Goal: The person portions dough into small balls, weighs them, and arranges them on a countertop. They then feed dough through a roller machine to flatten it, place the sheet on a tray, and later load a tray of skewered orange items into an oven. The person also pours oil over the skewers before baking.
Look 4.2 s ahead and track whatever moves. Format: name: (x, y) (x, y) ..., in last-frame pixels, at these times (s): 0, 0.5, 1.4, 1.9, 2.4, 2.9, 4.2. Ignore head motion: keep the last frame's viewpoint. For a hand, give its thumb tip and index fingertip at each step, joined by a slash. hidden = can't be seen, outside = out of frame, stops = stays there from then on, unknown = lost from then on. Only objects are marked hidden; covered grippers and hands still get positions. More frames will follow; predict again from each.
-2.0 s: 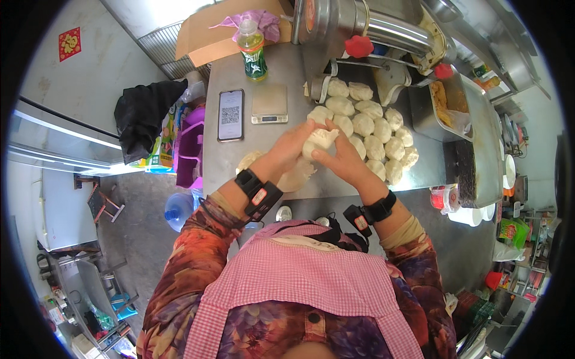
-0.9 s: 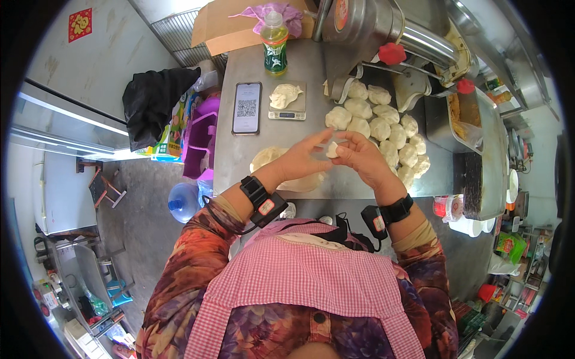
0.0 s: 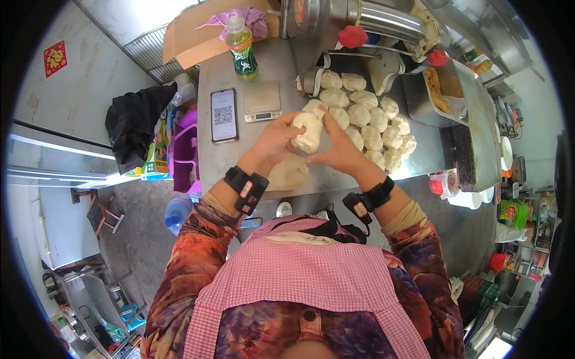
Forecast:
large dough lump: (286, 172) (286, 172) (278, 165) (299, 178) (288, 174) (278, 165) (278, 165)
small dough ball: (306, 132) (314, 138) (321, 134) stops
small dough ball: hidden hidden hidden hidden hidden (334, 174) (259, 97)
left hand: (302, 130)/(305, 117) (318, 148)/(315, 126) (297, 165)/(284, 144) (331, 182)/(324, 159) (323, 170)/(317, 163) (319, 163)/(311, 154) (310, 172)/(314, 157)
right hand: (310, 153)/(319, 111) (347, 144)/(345, 120) (372, 153)/(365, 136) (321, 181)/(315, 167) (319, 176)/(314, 155) (341, 191)/(320, 169) (317, 173)/(318, 171)

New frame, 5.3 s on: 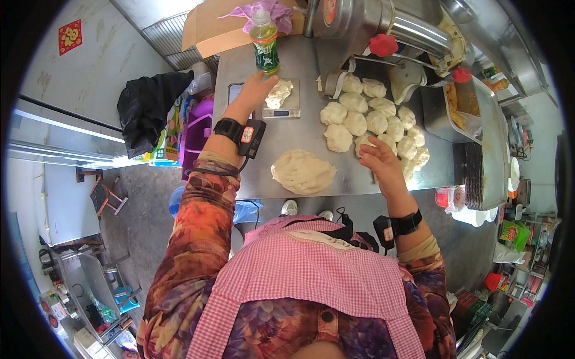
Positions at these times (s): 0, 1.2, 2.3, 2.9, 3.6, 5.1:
large dough lump: (303, 171) (303, 171) (303, 171) (300, 171) (288, 165) (296, 180)
small dough ball: (279, 93) (310, 165) (364, 174) stops
small dough ball: hidden hidden hidden hidden (316, 163) (276, 92)
left hand: (278, 77)/(265, 73) (306, 165)/(302, 148) (360, 203)/(372, 181) (311, 187)/(313, 156) (315, 174)/(313, 162) (313, 159)/(314, 140)
right hand: (366, 156)/(367, 138) (322, 172)/(323, 167) (401, 148)/(399, 138) (360, 167)/(355, 156) (318, 181)/(317, 151) (322, 175)/(321, 160)

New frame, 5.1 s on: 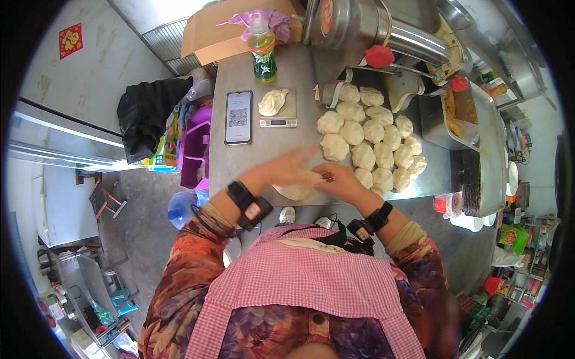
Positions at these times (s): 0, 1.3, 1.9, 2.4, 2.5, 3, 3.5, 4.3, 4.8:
large dough lump: (293, 188) (295, 178) (295, 178) (295, 178) (295, 178) (307, 184) (308, 177) (288, 175) (288, 175)
small dough ball: (273, 101) (290, 99) (337, 164) (346, 165) stops
small dough ball: hidden hidden hidden hidden hidden hidden hidden (322, 154) (285, 102)
left hand: (309, 169)/(311, 149) (288, 108)/(282, 92) (337, 158)/(341, 147) (346, 199)/(353, 163) (346, 197)/(345, 154) (311, 188)/(305, 169) (307, 182)/(304, 172) (302, 145)/(310, 139) (291, 127)/(285, 97)
right hand: (319, 184)/(317, 169) (348, 160)/(353, 138) (341, 166)/(339, 143) (391, 162)/(388, 144) (389, 164)/(385, 146) (322, 178)/(321, 165) (311, 185)/(309, 162) (313, 161)/(314, 129) (315, 170)/(316, 143)

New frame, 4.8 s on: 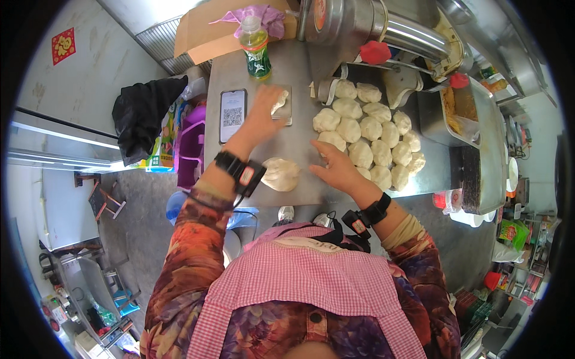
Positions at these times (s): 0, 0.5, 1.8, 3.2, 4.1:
large dough lump: (280, 174) (279, 174) (286, 181) (270, 168) (318, 177)
small dough ball: (279, 100) (272, 102) (272, 102) (300, 147) (301, 149)
left hand: (286, 126)/(280, 95) (294, 173)/(296, 156) (294, 175)/(295, 151) (316, 172)/(316, 139) (321, 186)/(321, 165)
right hand: (311, 170)/(312, 141) (294, 171)/(294, 166) (291, 168)/(289, 162) (363, 168)/(361, 164) (321, 188)/(313, 164)

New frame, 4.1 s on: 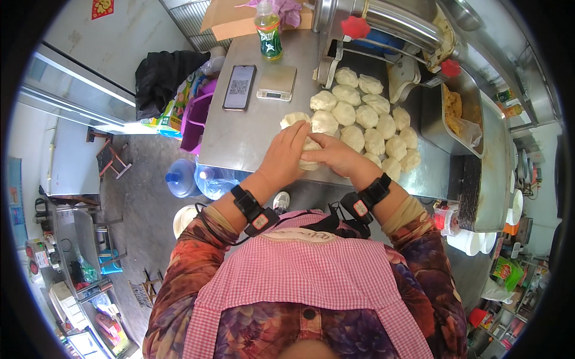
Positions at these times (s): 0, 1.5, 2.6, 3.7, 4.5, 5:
large dough lump: (307, 153) (263, 133) (261, 131) hidden (269, 136) (262, 126)
small dough ball: hidden (278, 74) (280, 77) (297, 100) (296, 150) (296, 150)
left hand: (306, 159)/(307, 136) (269, 137)/(256, 109) (266, 136)/(260, 108) (290, 112)/(298, 99) (270, 137)/(275, 124) (270, 139)/(272, 116)
right hand: (303, 156)/(303, 137) (267, 106)/(269, 88) (259, 133)/(259, 125) (366, 161)/(368, 154) (308, 151)/(311, 139) (350, 152)/(356, 131)

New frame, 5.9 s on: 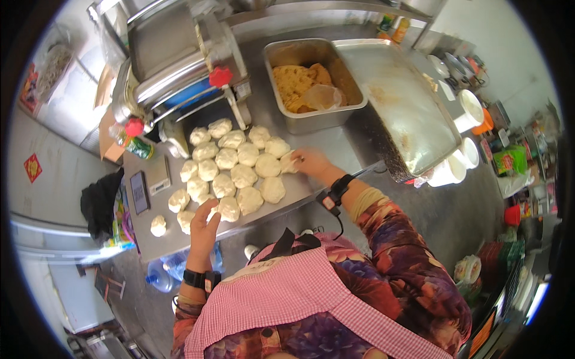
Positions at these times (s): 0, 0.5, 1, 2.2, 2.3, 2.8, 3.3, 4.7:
small dough ball: (289, 162) (293, 159) (264, 167) (222, 211) (221, 212) (213, 208) (184, 148) (160, 72)
left hand: (218, 215)/(216, 203) (231, 207)/(233, 198) (251, 157)/(267, 150) (202, 214)/(213, 200) (202, 218)/(212, 202) (201, 215)/(202, 199) (174, 154)/(167, 139) (141, 81)/(146, 67)
right hand: (297, 165)/(293, 160) (295, 161)/(290, 153) (269, 166)/(256, 150) (235, 47)/(230, 64) (235, 46)/(233, 61) (235, 43)/(226, 56) (203, 51)/(186, 60) (166, 62)/(169, 58)

